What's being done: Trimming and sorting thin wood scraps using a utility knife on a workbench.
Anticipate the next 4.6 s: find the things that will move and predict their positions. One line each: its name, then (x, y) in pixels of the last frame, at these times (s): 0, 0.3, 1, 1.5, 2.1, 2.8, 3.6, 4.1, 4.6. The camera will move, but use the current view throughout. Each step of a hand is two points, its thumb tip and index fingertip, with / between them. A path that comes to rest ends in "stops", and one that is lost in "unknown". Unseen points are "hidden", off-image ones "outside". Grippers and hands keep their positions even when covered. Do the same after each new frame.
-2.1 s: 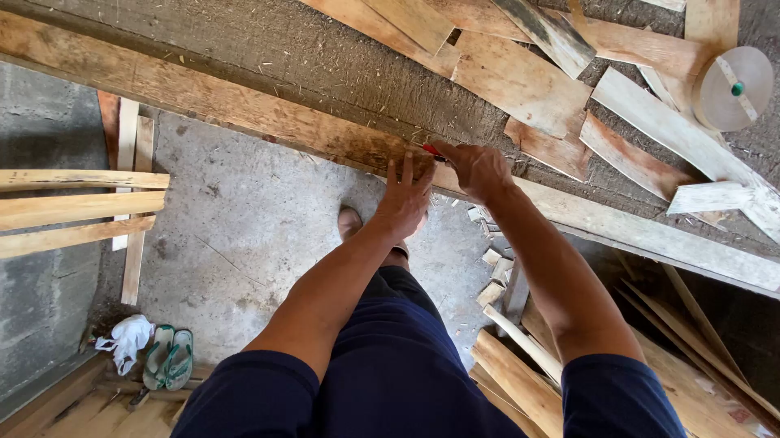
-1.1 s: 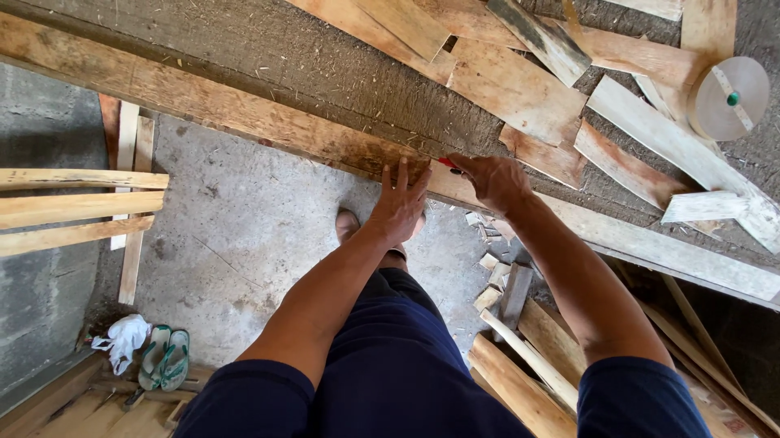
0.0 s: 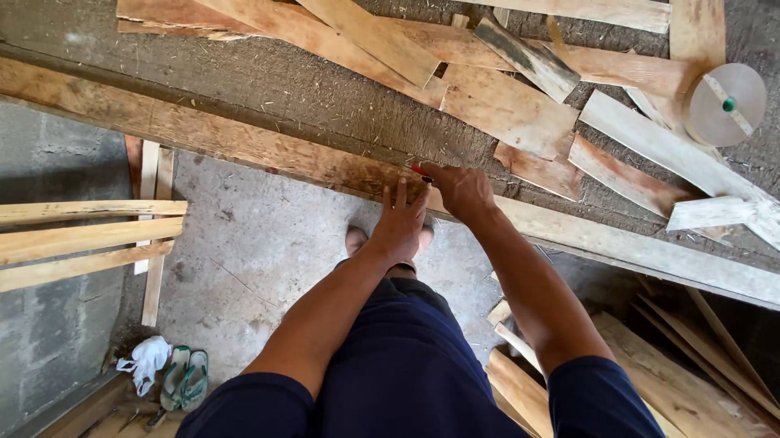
red utility knife: (420, 170) (422, 170) (437, 177) (464, 174) (444, 155) (447, 160) (480, 193) (525, 171) (536, 181)
left hand: (416, 233)/(422, 196) (414, 232)/(423, 195) (409, 236)/(423, 199) (407, 237)/(420, 199) (413, 241)/(412, 204) (400, 196)/(390, 187) (433, 198)/(425, 189) (518, 206)/(507, 197) (534, 195)/(524, 192)
right hand: (437, 178)/(423, 165) (438, 178)/(426, 164) (453, 187)/(436, 171) (484, 184)/(462, 170) (454, 172)/(459, 156) (451, 173)/(465, 167) (500, 211)/(508, 197) (565, 189)/(565, 173) (681, 144)/(710, 126)

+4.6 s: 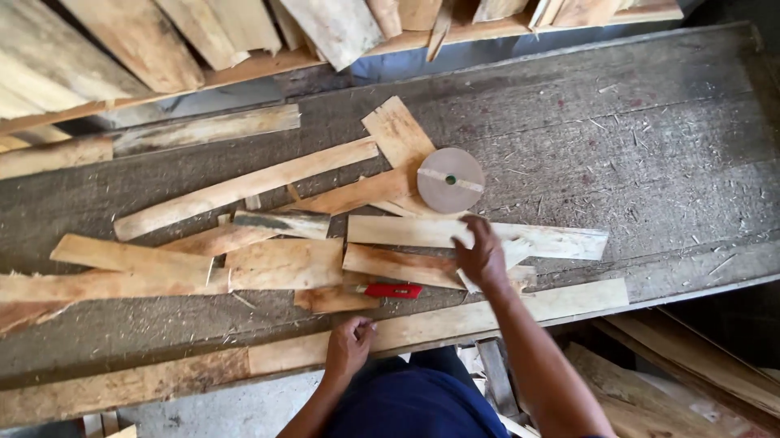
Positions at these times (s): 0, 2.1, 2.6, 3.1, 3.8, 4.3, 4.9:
bundle of thin wood sheets: (587, 11) outside (650, 3) (698, 16) (433, 184) (233, 365) (123, 392)
right hand: (454, 237)/(462, 217) (580, 3)/outside (593, 34)/outside (603, 85)/(654, 54) (425, 250)/(418, 222) (255, 375)/(253, 352) (159, 394)/(159, 365)

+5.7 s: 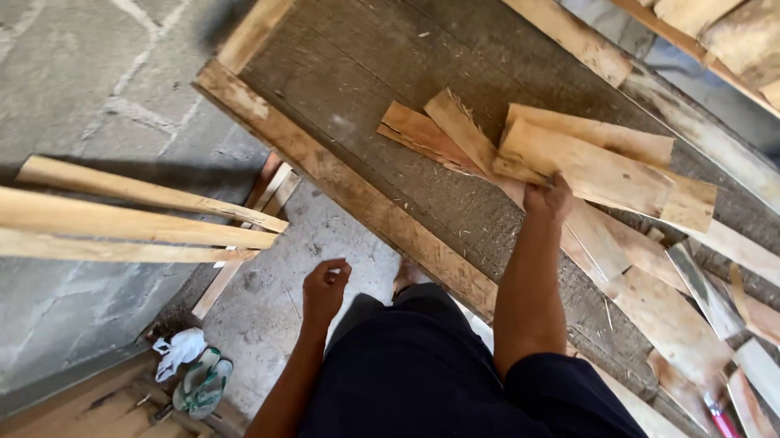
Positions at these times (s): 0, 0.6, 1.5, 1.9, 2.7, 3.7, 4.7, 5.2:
bundle of thin wood sheets: (597, 164) (515, 135) (516, 125) stops
pale curled wood sheet: hidden hidden (511, 80) (444, 67) (358, 97) (404, 128) (515, 155) (515, 155)
yellow wood sheet with dark knot: hidden hidden hidden (541, 139) (529, 149) (464, 115) (536, 220) (540, 196)
left hand: (349, 271)/(344, 266) (360, 199)/(359, 197) (377, 159)/(364, 143) (426, 158)/(412, 149) (349, 136)/(352, 133) (405, 159)/(397, 182) (516, 198)/(518, 191) (513, 169)/(516, 173)
right hand: (561, 174)/(555, 163) (490, 152)/(488, 148) (524, 175)/(555, 118) (454, 182)/(495, 126) (519, 182)/(535, 126) (454, 171)/(506, 125) (724, 369)/(769, 351) (732, 365)/(731, 358)

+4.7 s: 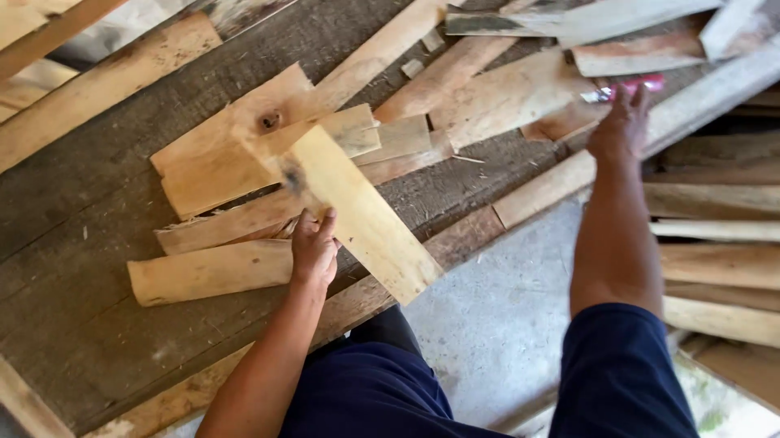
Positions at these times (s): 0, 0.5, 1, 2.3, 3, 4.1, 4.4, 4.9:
red utility knife: (634, 88) hidden hidden hidden (224, 260) (168, 249) stops
pale curled wood sheet: (217, 271) (217, 271) (217, 271) (243, 205) (320, 129) stops
yellow wood sheet with dark knot: (360, 213) (338, 197) (177, 253) (105, 354) (123, 317) (140, 311) stops
left hand: (330, 211)/(328, 199) (299, 196)/(307, 193) (141, 278)/(147, 262) (104, 303)/(106, 293) (149, 274)/(121, 259) (195, 267)/(160, 244) stops
right hand: (611, 133)/(624, 87) (622, 105)/(617, 100) (604, 76)/(602, 68) (326, 242)/(326, 189) (233, 258)/(236, 248) (198, 247)/(180, 230) stops

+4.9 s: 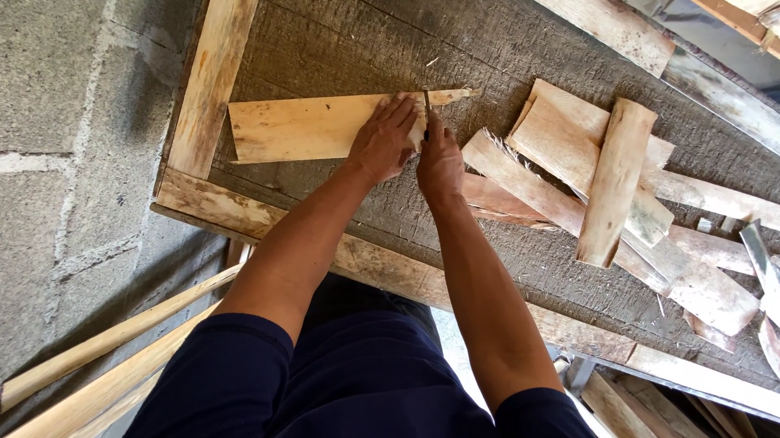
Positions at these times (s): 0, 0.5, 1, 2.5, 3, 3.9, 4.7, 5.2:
red utility knife: (428, 123) (426, 119) (426, 117) (481, 188) (459, 169) (431, 120) (429, 113) (426, 113)
yellow wood sheet with dark knot: (325, 128) (325, 127) (326, 125) (345, 101) (326, 99) (328, 119) stops
left hand: (410, 151)/(414, 106) (411, 148)/(416, 101) (407, 146)/(415, 100) (331, 110)/(331, 105) (342, 121)/(336, 116) (406, 130)/(416, 98) (404, 139)/(418, 97) (402, 136)/(418, 94)
right hand: (432, 144)/(434, 113) (431, 145)/(429, 109) (430, 148)/(430, 113) (466, 195)/(486, 181) (449, 178)/(464, 155) (436, 136)/(439, 109) (435, 141)/(439, 104) (438, 139)/(434, 100)

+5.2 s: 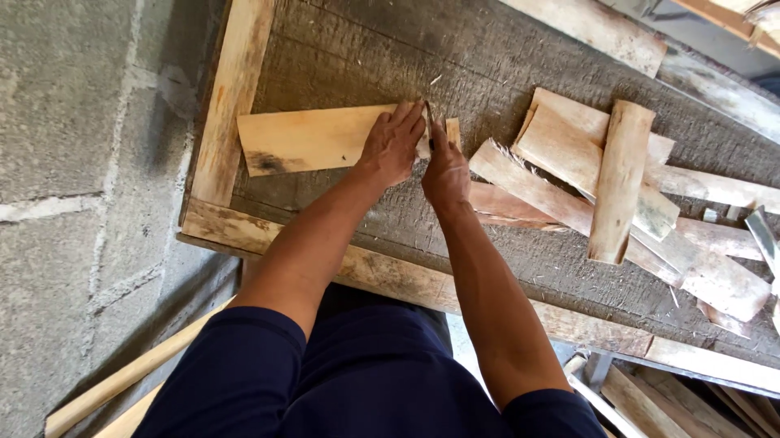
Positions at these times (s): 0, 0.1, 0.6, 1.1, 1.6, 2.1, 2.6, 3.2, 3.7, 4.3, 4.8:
red utility knife: (430, 131) (431, 135) (452, 196) (633, 238) (622, 240) (522, 233) (443, 205) (443, 198) (443, 200) (510, 214) (483, 193)
pale curled wood sheet: (620, 181) (620, 181) (620, 181) (629, 180) (613, 179) (454, 188) (399, 162) stops
yellow wood sheet with dark knot: (333, 139) (336, 138) (334, 137) (340, 138) (389, 173) (391, 164) (390, 166) (389, 168) (388, 171) (388, 175) (386, 178)
left hand: (409, 155)/(422, 114) (410, 154)/(421, 114) (409, 159)/(423, 111) (353, 175)/(353, 102) (391, 198)/(412, 145) (385, 150)/(383, 144) (345, 136)/(342, 118) (343, 127)/(339, 116) (343, 133)/(333, 113) (332, 129)/(327, 113) (327, 127)/(322, 109)
right hand: (443, 155)/(437, 119) (443, 160)/(438, 124) (453, 211)/(463, 188) (597, 240)/(646, 236) (581, 251)/(659, 238) (512, 240)/(554, 204) (434, 224)/(474, 175) (432, 218)/(472, 168) (429, 220)/(470, 170) (494, 210)/(500, 209) (473, 196)/(487, 192)

